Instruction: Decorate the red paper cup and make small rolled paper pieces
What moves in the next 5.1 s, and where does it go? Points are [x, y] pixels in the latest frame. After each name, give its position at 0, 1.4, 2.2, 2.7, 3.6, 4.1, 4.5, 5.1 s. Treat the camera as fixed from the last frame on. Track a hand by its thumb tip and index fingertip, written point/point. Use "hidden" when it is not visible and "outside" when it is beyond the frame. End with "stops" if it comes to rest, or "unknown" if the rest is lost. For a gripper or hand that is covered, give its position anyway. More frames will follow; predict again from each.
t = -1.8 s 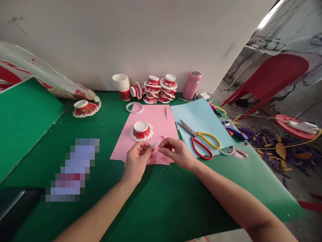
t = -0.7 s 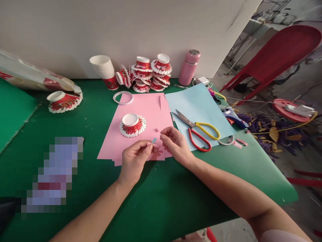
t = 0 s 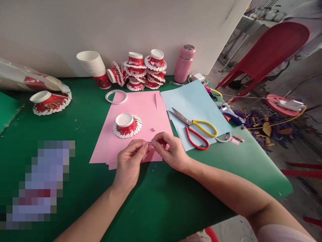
small blue and pink rolled paper strip: [150, 143] [152, 151] [151, 151] [151, 152] [145, 148] [150, 152] [148, 149] [147, 148]
left hand: [149, 144]/[151, 145] [149, 153]/[150, 159] [150, 152]/[152, 160] [152, 154]/[152, 160] [149, 151]/[148, 158] [150, 151]/[149, 158] [147, 149]/[147, 156] [146, 149]/[147, 156]
right hand: [153, 142]/[154, 145] [150, 146]/[153, 149] [151, 149]/[153, 151] [150, 149]/[153, 151] [156, 147]/[145, 148] [153, 150]/[146, 152] [147, 151]/[147, 152] [148, 149]/[145, 148]

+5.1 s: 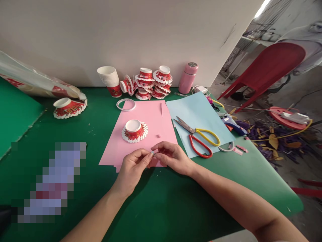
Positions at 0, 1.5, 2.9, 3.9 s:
left hand: [153, 153]/[153, 161] [155, 155]/[155, 158] [155, 157]/[157, 162] [155, 155]/[157, 154]

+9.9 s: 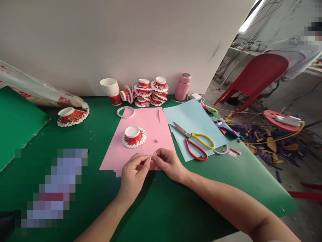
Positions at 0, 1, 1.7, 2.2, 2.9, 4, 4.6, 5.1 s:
left hand: [150, 159]/[153, 160] [150, 158]/[153, 161] [149, 159]/[154, 160] [148, 158]/[152, 160] [149, 158]/[152, 161] [150, 160]/[156, 154] [151, 158]/[155, 158] [151, 158]/[154, 157]

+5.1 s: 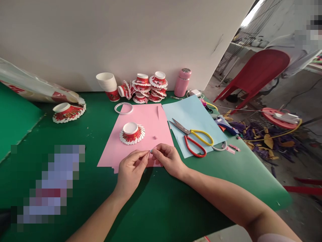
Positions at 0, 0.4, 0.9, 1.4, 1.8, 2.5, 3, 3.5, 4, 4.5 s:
left hand: [149, 154]/[153, 153] [150, 155]/[153, 153] [148, 155]/[151, 155] [151, 155]/[153, 154] [149, 155]/[152, 155] [149, 155]/[151, 157] [146, 152]/[150, 153] [149, 156]/[153, 157] [149, 155]/[150, 159] [150, 154]/[153, 159]
right hand: [152, 149]/[153, 155] [151, 151]/[152, 156] [152, 151]/[151, 149] [153, 151]/[153, 155] [153, 152]/[154, 155] [152, 153]/[152, 155] [151, 152]/[153, 156] [152, 154]/[152, 157] [153, 147]/[154, 153] [151, 153]/[155, 156]

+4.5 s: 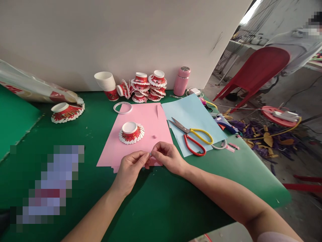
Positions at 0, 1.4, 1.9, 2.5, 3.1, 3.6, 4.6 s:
left hand: [150, 153]/[152, 158] [151, 155]/[152, 158] [153, 154]/[152, 159] [151, 155]/[151, 160] [148, 157]/[148, 161] [144, 156]/[145, 157] [145, 155]/[144, 156]
right hand: [150, 152]/[154, 155] [149, 150]/[154, 156] [154, 147]/[157, 153] [169, 144]/[167, 140] [175, 139]/[173, 145] [199, 143]/[196, 133] [190, 143]/[189, 135]

